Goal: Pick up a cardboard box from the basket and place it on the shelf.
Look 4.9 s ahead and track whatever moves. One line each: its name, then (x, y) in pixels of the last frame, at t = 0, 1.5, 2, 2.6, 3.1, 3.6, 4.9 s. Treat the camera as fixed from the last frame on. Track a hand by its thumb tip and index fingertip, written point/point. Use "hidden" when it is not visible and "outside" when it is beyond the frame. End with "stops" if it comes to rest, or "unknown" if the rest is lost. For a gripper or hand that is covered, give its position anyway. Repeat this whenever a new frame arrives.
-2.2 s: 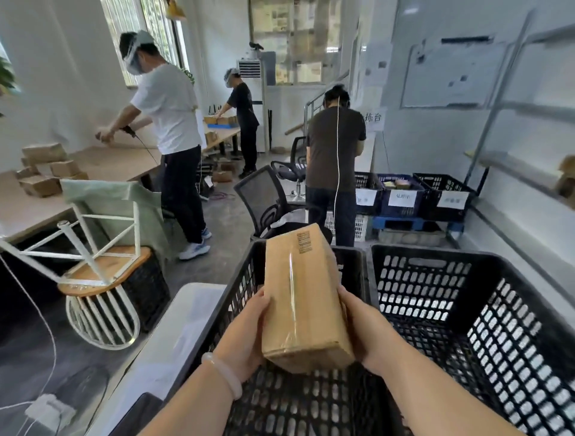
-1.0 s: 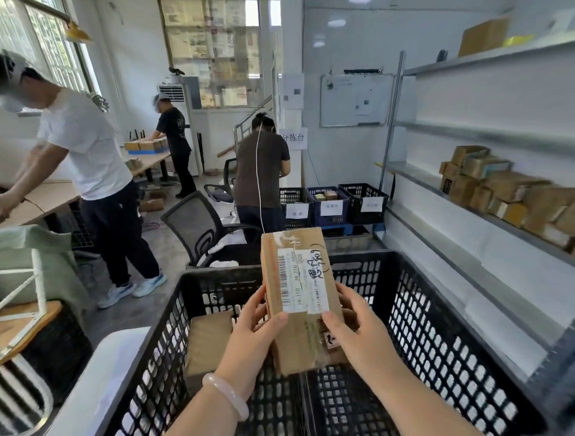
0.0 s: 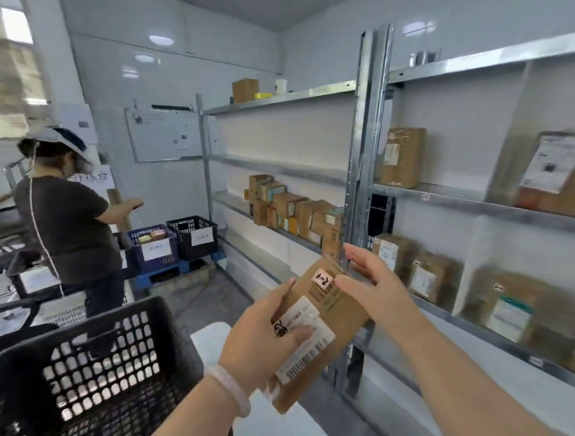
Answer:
narrow cardboard box with red print and handwritten label: (313, 331) outside outside outside outside hidden hidden
left hand: (310, 326)/(296, 277) outside outside outside outside/(573, 208) (357, 301)/(341, 267) outside
right hand: (332, 276)/(344, 242) outside outside outside outside (380, 305)/(370, 262) outside

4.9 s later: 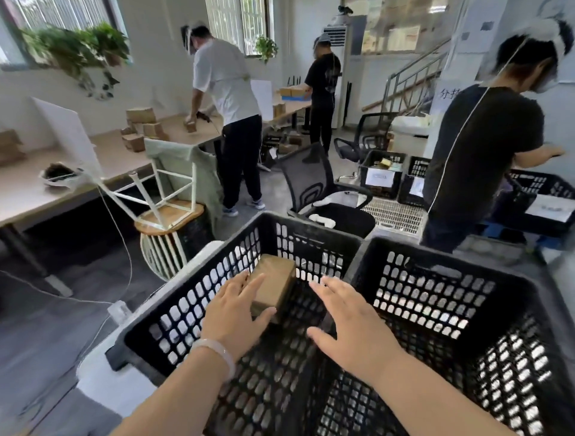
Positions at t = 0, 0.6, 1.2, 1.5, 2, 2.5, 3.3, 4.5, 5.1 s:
plain cardboard box with white label and 1-1 sticker: (272, 283) (265, 275) (270, 255) (275, 239) (295, 242) (328, 241) (360, 297) hidden hidden
left hand: (273, 305)/(262, 269) (264, 290)/(262, 272) (272, 267)/(264, 255) (274, 249)/(266, 238) (264, 244)/(277, 245) (303, 253)/(307, 230) (357, 289)/(382, 237) unknown
right hand: (306, 325)/(310, 275) (272, 294)/(282, 278) (278, 272)/(286, 260) (283, 262)/(278, 245) (315, 252)/(332, 248) (337, 263)/(386, 242) (404, 273)/(461, 258) unknown

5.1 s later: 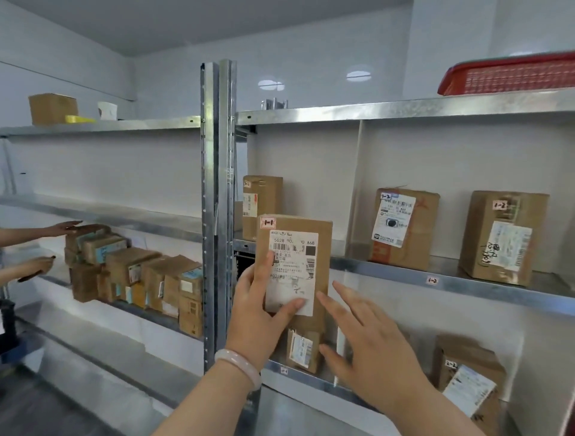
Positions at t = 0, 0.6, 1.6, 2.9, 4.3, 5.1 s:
plain cardboard box with white label and 1-1 sticker: (293, 272) (313, 226) (314, 216) (303, 215) (313, 218) (313, 219)
left hand: (298, 302)/(269, 253) (316, 244)/(299, 212) (312, 238)/(296, 210) (263, 226)/(253, 201) (303, 234)/(295, 202) (301, 229)/(290, 200)
right hand: (319, 349)/(320, 293) (330, 273)/(331, 241) (308, 249)/(312, 230) (263, 228)/(263, 208) (314, 237)/(311, 217) (307, 241)/(308, 218)

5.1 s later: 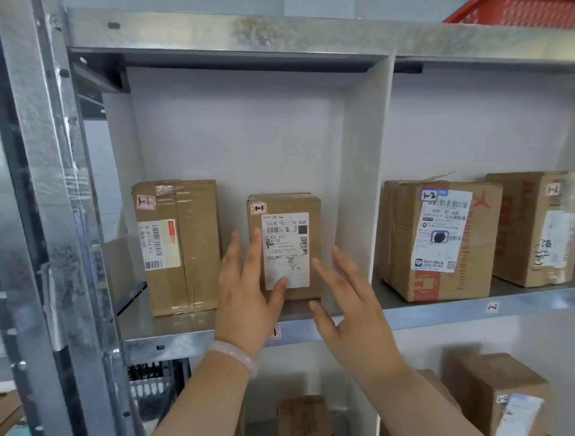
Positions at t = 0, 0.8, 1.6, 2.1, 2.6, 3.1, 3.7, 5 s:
narrow cardboard box with red print and handwritten label: (534, 228) (534, 228) (534, 228) (534, 228) (511, 226) (515, 224) (507, 226) (507, 226)
left hand: (283, 277)/(256, 226) (442, 278)/(437, 227) (429, 268)/(416, 222) (566, 261)/(557, 219) (524, 263)/(530, 217) (532, 265)/(541, 216) outside outside
right hand: (311, 302)/(313, 258) (467, 274)/(496, 227) (455, 275)/(476, 228) outside (539, 265)/(550, 227) (559, 264)/outside outside outside

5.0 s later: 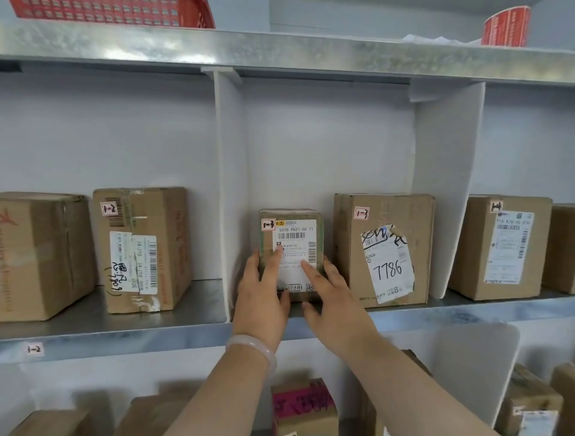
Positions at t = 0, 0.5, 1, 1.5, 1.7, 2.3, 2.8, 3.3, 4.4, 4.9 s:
left hand: (281, 292)/(279, 247) (304, 295)/(290, 252) (375, 286)/(368, 238) (368, 280)/(364, 234) (373, 281)/(365, 234) (509, 289)/(493, 249) (525, 288)/(526, 244) (504, 283)/(507, 236) outside (567, 266)/outside
right hand: (304, 300)/(302, 257) (353, 310)/(354, 275) (399, 285)/(420, 240) (392, 281)/(404, 236) (395, 284)/(413, 237) (517, 291)/(539, 248) (547, 286)/(573, 244) (525, 278)/(554, 235) outside outside

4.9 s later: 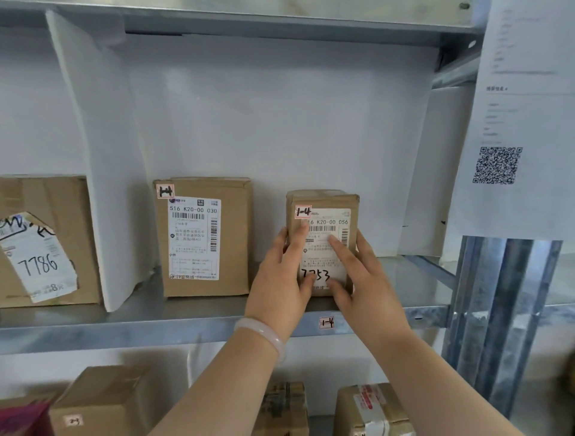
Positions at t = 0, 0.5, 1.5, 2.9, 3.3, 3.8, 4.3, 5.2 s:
small cardboard box with red and white tape: (373, 413) (373, 413) (373, 413) (373, 413) (373, 413) (366, 418) (353, 407) (337, 415)
left hand: (312, 273)/(306, 219) (309, 276)/(298, 222) outside/(258, 435) outside outside/(348, 426) outside/(346, 424) outside/(333, 414) outside
right hand: (333, 278)/(331, 234) (335, 282)/(340, 235) outside/(298, 427) outside outside outside outside outside

